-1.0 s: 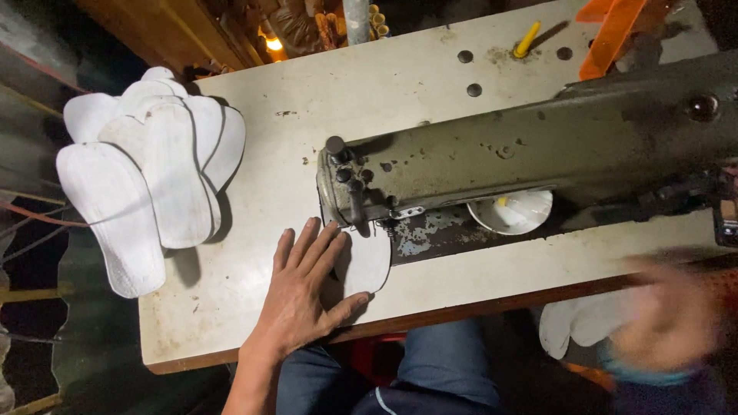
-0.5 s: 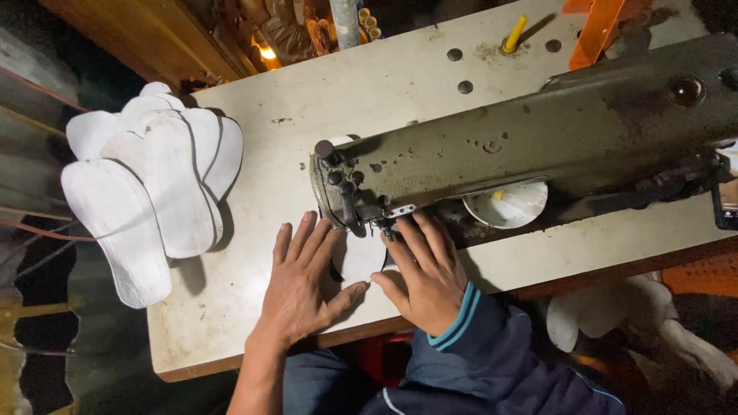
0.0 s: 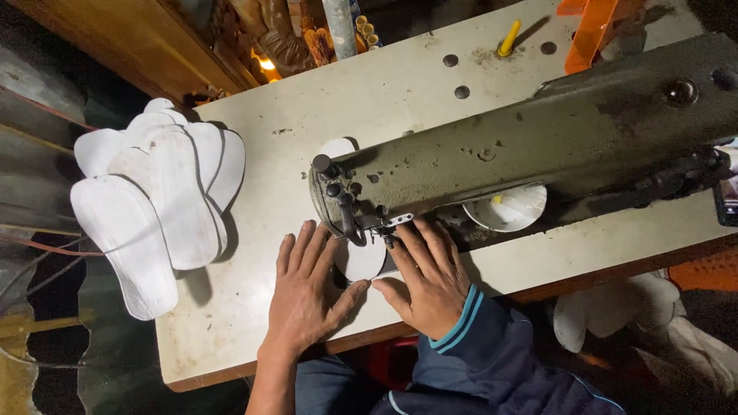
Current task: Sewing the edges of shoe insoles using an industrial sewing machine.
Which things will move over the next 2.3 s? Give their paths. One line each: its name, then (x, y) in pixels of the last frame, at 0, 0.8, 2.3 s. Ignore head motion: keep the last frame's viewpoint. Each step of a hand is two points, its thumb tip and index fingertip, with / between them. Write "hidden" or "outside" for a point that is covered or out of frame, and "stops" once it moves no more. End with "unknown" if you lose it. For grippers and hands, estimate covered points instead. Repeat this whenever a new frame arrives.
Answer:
white shoe insole: (362, 254) (334, 237) (368, 232)
left hand: (363, 285)/(338, 234) (297, 273)/(320, 265) (347, 274)/(317, 243)
right hand: (375, 286)/(392, 246) (559, 316)/(559, 311) (585, 282)/(613, 291)

